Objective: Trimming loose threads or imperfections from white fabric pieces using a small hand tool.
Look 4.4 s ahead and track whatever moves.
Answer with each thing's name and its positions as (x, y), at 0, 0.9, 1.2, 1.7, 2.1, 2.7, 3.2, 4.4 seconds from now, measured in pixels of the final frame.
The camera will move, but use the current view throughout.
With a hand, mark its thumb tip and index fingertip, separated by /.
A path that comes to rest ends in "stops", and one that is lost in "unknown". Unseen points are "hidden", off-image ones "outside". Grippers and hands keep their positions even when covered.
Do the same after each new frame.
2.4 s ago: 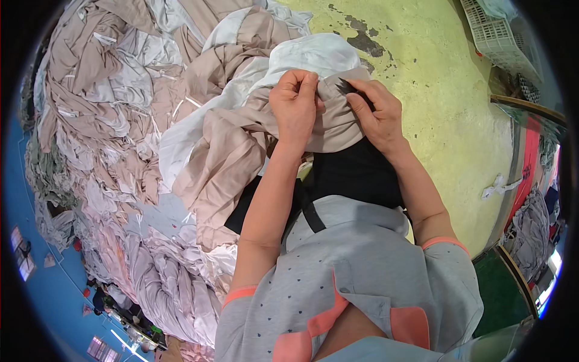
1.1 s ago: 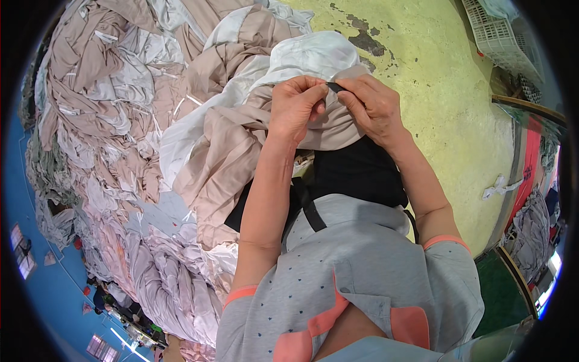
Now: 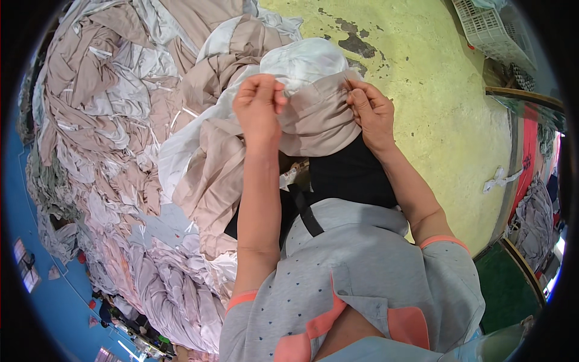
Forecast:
black thread snips: (351, 88) (380, 85) (379, 80) (364, 74) (335, 102) (343, 46) (337, 90) (310, 109)
beige and white fabric piece: (285, 109) (260, 114) (281, 104) (303, 111) (275, 133) (251, 131) (245, 123) (239, 135)
left hand: (267, 75)/(271, 79) (300, 145)/(288, 127) (302, 159)/(291, 151) (313, 101)/(308, 106) (268, 145)/(259, 151) (234, 146)/(232, 145) (301, 107)/(293, 98) (295, 113)/(293, 113)
right hand: (353, 92)/(345, 82) (365, 82)/(359, 73) (368, 76)/(359, 73) (349, 88)/(340, 76) (329, 118)/(324, 106) (335, 54)/(339, 46) (321, 86)/(318, 81) (314, 117)/(309, 101)

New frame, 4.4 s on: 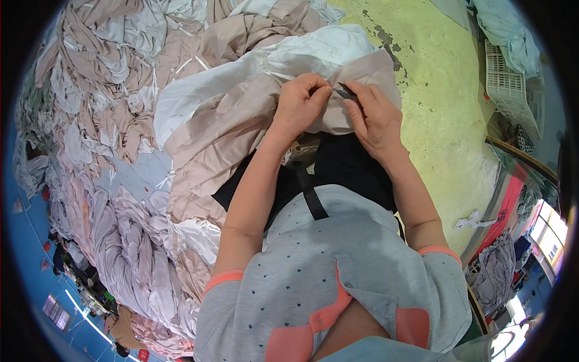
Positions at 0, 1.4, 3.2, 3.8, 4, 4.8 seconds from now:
black thread snips: (348, 92) (328, 103) (318, 104) (317, 105) (320, 106) (326, 100)
beige and white fabric piece: (265, 93) (255, 101) (250, 105) stops
left hand: (327, 92)/(324, 91) (300, 84)/(302, 88) (296, 91)/(298, 96) (298, 91)/(300, 96) (294, 91)/(296, 96) (293, 90)/(295, 95)
right hand: (350, 102)/(351, 85) (336, 110)/(332, 97) (326, 111)/(322, 100) (325, 112)/(321, 100) (327, 112)/(323, 101) (331, 109)/(329, 96)

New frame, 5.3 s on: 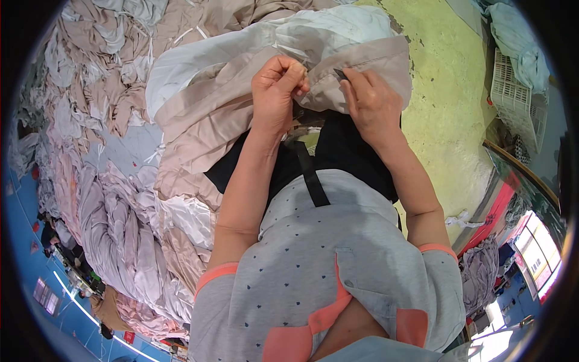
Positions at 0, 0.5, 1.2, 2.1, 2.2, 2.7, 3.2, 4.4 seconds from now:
black thread snips: (341, 75) (369, 65) (374, 68) (372, 65) (373, 66) (375, 66) (376, 69) (369, 77)
beige and white fabric piece: (249, 75) (260, 75) (259, 79) (251, 83) (253, 83) (254, 85) (247, 70) (264, 62)
left hand: (301, 67)/(301, 73) (301, 114)/(301, 111) (328, 110)/(329, 109) (332, 119)/(331, 114) (327, 113)/(324, 111) (330, 119)/(332, 113) (313, 111)/(308, 98) (319, 123)/(314, 115)
right hand: (346, 85)/(348, 72) (365, 74)/(368, 60) (368, 74)/(374, 61) (370, 72)/(373, 58) (370, 72)/(371, 58) (372, 73)/(375, 59) (374, 73)/(376, 59) (364, 82)/(371, 68)

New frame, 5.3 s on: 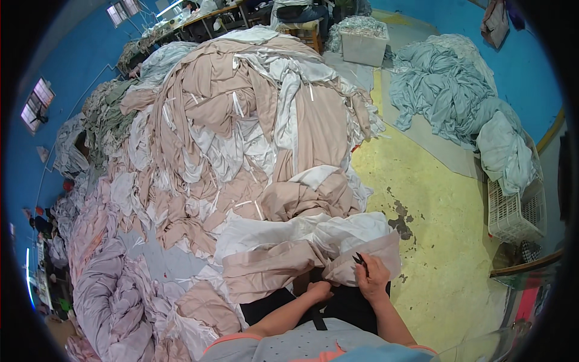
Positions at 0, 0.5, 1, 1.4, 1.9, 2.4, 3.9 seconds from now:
left hand: (332, 295)/(332, 287) (332, 294)/(330, 288) (336, 304)/(337, 296) (323, 334)/(335, 325) (316, 340)/(326, 332) (305, 349)/(312, 343) outside

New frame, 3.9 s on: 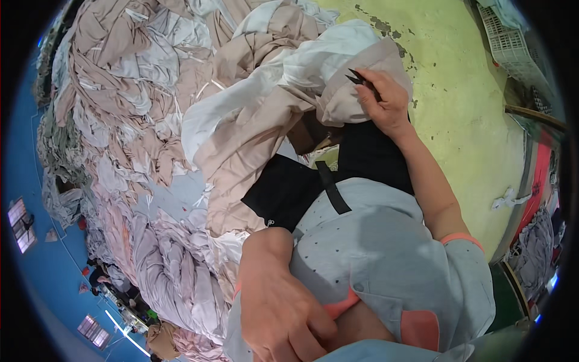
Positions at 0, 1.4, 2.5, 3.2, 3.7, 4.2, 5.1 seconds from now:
black thread snips: (363, 81) (353, 106) (365, 123) (359, 103) (371, 93) (359, 112) (365, 104)
beige and white fabric piece: (276, 98) (271, 110) (269, 117) (267, 119) (270, 118) stops
left hand: (276, 357)/(275, 345) (331, 99)/(329, 100) (326, 96)/(327, 98) (329, 97)/(333, 96) (333, 108)/(332, 97) stops
right hand: (359, 87)/(359, 71) (339, 116)/(344, 96) (348, 128)/(344, 119) (350, 108)/(351, 107) (355, 96)/(353, 90) (357, 118)/(354, 105) (358, 113)/(355, 99)

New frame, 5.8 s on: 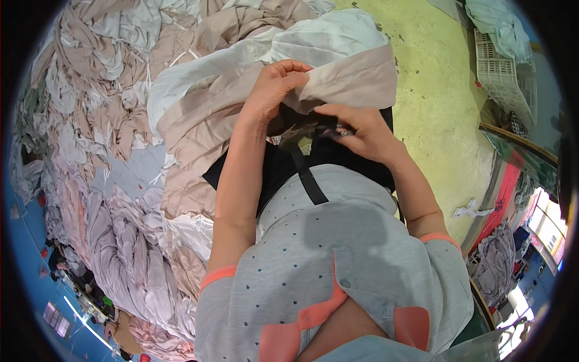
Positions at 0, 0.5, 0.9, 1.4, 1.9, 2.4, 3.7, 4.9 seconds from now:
black thread snips: (338, 131) (391, 69) (380, 71) (392, 76) (378, 76) (380, 77) (371, 75) (378, 77)
beige and white fabric piece: (249, 84) (275, 73) (284, 67) (291, 64) (281, 65) (283, 66) (283, 62) (279, 64)
left hand: (307, 76)/(311, 70) (347, 68)/(343, 71) (365, 74)/(366, 64) (359, 67)/(357, 68) (341, 51)/(342, 58) (354, 69)/(360, 65) (348, 69)/(348, 68) (351, 78)/(356, 68)
right hand: (337, 133)/(321, 114) (376, 68)/(380, 53) (365, 72)/(367, 70) (377, 72)/(381, 60) (360, 78)/(373, 61) (361, 77)/(374, 61) (374, 81)/(373, 70) (372, 84)/(372, 68)

